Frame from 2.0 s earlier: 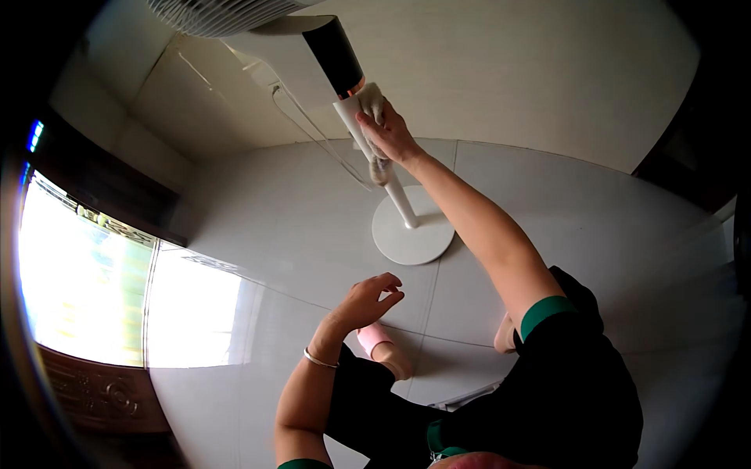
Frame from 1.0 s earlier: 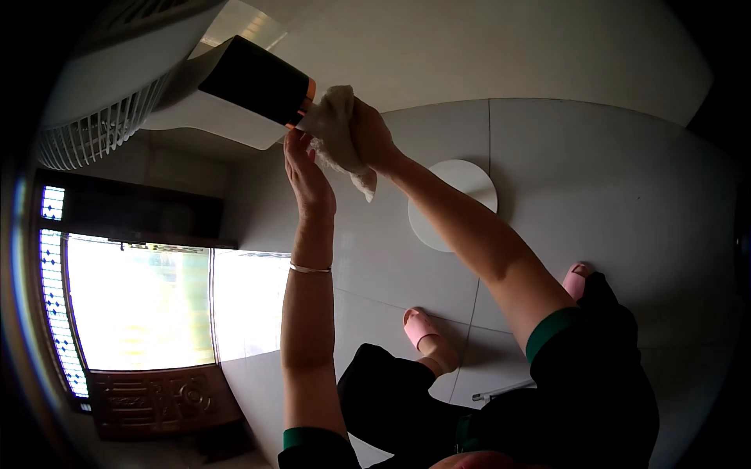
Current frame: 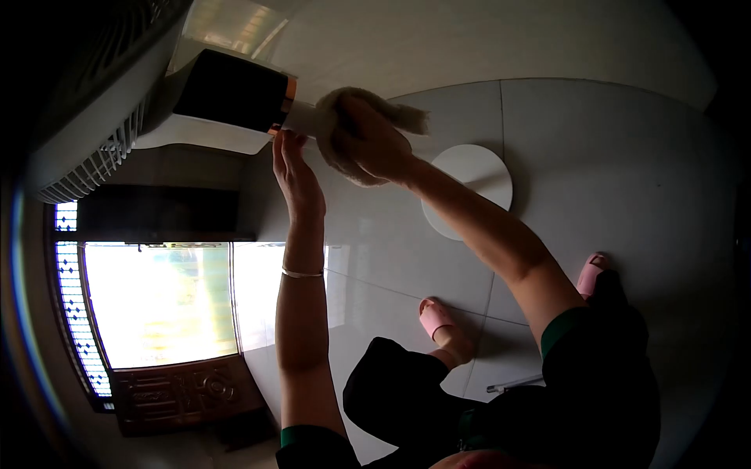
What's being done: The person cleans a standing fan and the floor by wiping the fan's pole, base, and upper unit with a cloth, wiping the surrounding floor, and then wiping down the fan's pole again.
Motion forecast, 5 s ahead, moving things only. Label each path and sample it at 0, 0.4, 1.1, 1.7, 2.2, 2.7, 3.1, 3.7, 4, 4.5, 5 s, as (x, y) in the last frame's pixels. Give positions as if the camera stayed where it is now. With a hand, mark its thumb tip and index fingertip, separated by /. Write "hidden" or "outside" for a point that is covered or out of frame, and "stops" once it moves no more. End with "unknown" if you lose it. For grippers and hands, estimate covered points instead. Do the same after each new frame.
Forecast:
off-white cleaning cloth: (352, 129) (365, 137) (377, 151) (424, 158) (469, 171) (437, 253) (486, 178) (455, 144) (481, 179) (504, 262) (614, 206)
left hand: (283, 132)/(296, 117) (288, 135)/(300, 121) (277, 135)/(296, 125) (325, 124)/(301, 111) (331, 121)/(310, 111) (332, 117)/(311, 109) (332, 115)/(310, 105) (324, 118)/(308, 111) (330, 127)/(307, 111) (370, 260)/(350, 225) (420, 317)/(418, 298)
right hand: (336, 129)/(335, 113) (351, 137)/(348, 123) (371, 145)/(373, 138) (399, 183)/(407, 165) (472, 185)/(470, 177) (439, 267)/(434, 264) (496, 159)/(496, 151) (468, 167)/(456, 161) (484, 216)/(477, 210) (494, 244)/(491, 229) (617, 188)/(614, 176)

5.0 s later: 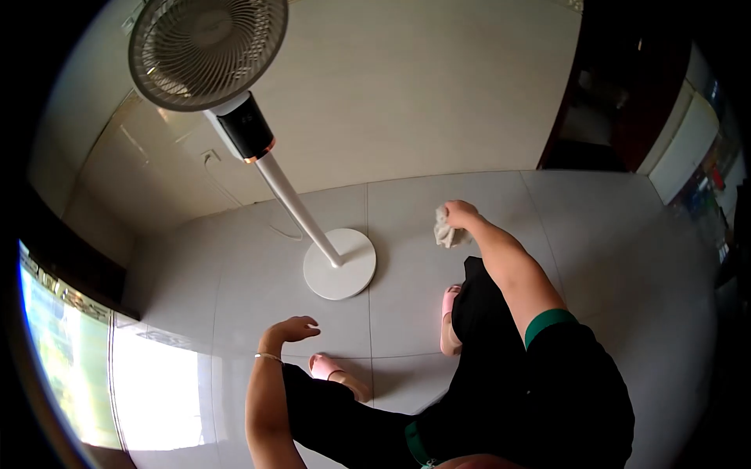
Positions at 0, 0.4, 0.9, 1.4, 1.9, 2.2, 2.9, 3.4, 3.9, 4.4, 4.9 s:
off-white cleaning cloth: (448, 229) (449, 251) stops
left hand: (319, 331)/(314, 324) (297, 334)/(293, 332) unknown
right hand: (447, 215)/(445, 211) (453, 242)/(447, 236) (455, 247)/(448, 240) (456, 248)/(449, 242) (457, 253)/(451, 248) (457, 249)/(450, 246) (457, 247)/(449, 244) (457, 246)/(449, 244) (452, 244)/(445, 238) (455, 247)/(444, 237) (452, 252)/(445, 241)

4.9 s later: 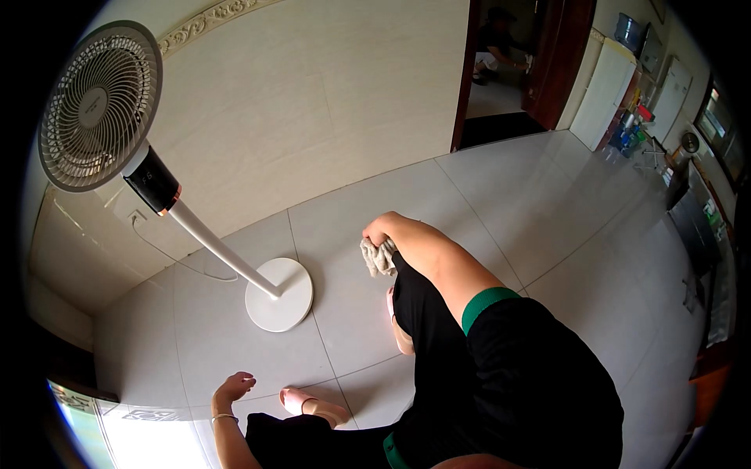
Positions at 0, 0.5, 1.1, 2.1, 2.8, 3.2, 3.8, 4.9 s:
off-white cleaning cloth: (379, 256) (379, 256) (375, 229) (264, 348) (338, 267) (384, 202) (457, 213) (372, 180)
left hand: (253, 382)/(250, 379) (253, 381)/(251, 378) (252, 382)/(250, 378) (252, 399)/(252, 393) (256, 396)/(256, 390) (258, 382)/(257, 375) (289, 348)/(289, 343) (353, 274)/(339, 249)
right hand: (378, 254)/(369, 245) (379, 254)/(368, 242) (375, 220)/(368, 213) (293, 336)/(281, 343) (356, 270)/(347, 266) (383, 191)/(376, 189) (453, 203)/(457, 198) (352, 183)/(364, 173)

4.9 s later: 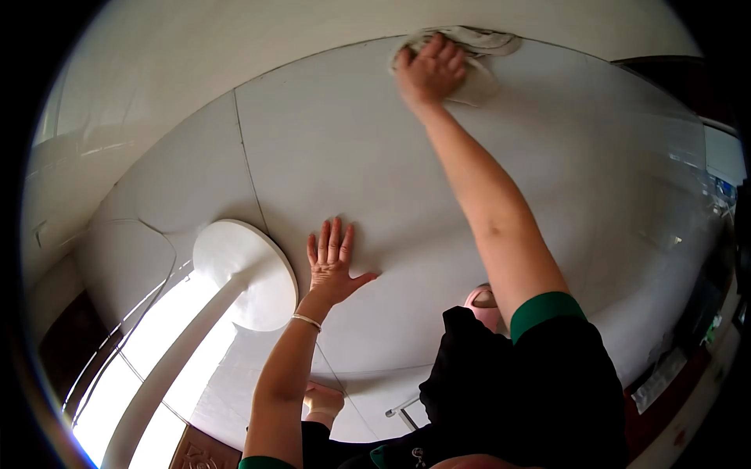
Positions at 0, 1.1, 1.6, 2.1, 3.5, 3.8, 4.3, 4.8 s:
off-white cleaning cloth: (458, 59) (274, 97) (234, 133) (268, 124) (497, 84) (540, 81) (420, 80) (520, 163)
right hand: (404, 49)/(441, 34) (246, 107)/(240, 88) (230, 177)/(220, 164) (257, 121)/(266, 106) (491, 67)/(505, 51) (531, 64)/(549, 54) (418, 94)/(412, 77) (521, 165)/(523, 143)

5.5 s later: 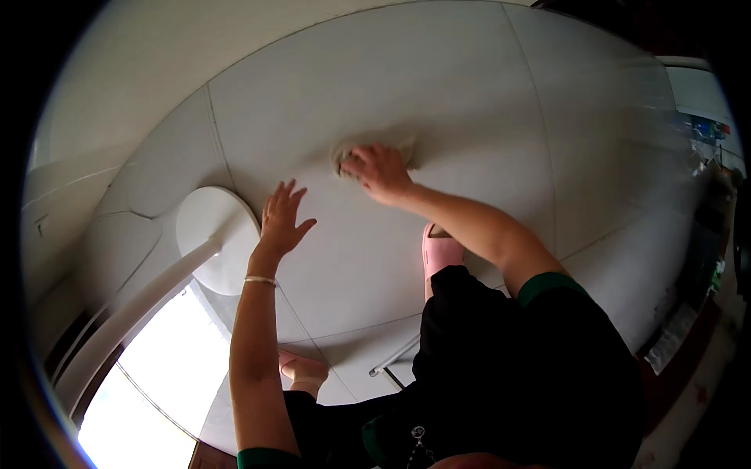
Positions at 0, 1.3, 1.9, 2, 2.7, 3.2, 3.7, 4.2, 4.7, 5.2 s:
off-white cleaning cloth: (366, 156) (391, 187) (304, 251) (301, 266) (308, 250) (311, 282) (352, 201) (337, 213) (304, 264) (304, 321)
left hand: (310, 223)/(302, 188) (324, 425)/(311, 399) (323, 425)/(308, 402) (328, 434)/(311, 410) outside/(315, 451) outside/(312, 455) outside/(319, 454) outside/(319, 453) outside/(316, 457) outside/(320, 457)
right hand: (367, 177)/(350, 167) (393, 166)/(387, 153) (298, 250)/(286, 228) (308, 245)/(295, 223) (316, 256)/(280, 236) (322, 284)/(304, 282) (343, 181)/(362, 159) (345, 198)/(349, 186) (308, 258)/(294, 239) (316, 318)/(286, 306)

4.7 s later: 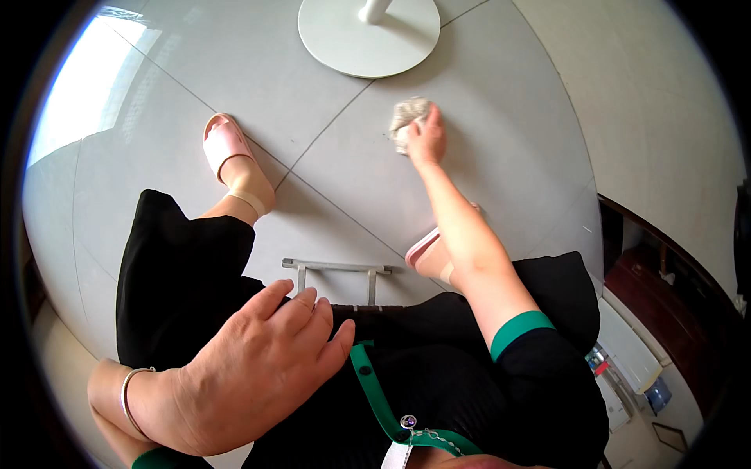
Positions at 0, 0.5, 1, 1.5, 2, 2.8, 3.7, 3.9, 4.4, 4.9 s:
off-white cleaning cloth: (408, 122) (362, 151) (368, 157) (357, 151) (383, 132) (305, 167) (450, 160) (454, 147) (435, 184) (283, 143)
left hand: (306, 362)/(342, 326) (306, 375)/(335, 330) (302, 367)/(326, 326) (296, 370)/(323, 337) (293, 375)/(319, 333) (294, 365)/(321, 321) (258, 360)/(283, 328) (262, 363)/(278, 320) (263, 370)/(287, 341) (246, 369)/(276, 343)
right hand: (412, 122)/(432, 104) (365, 162)/(381, 123) (365, 140)/(353, 133) (351, 177)/(342, 133) (394, 141)/(381, 121) (310, 172)/(304, 162) (449, 158)/(459, 145) (451, 149)/(462, 133) (432, 176)/(450, 163) (292, 152)/(281, 139)

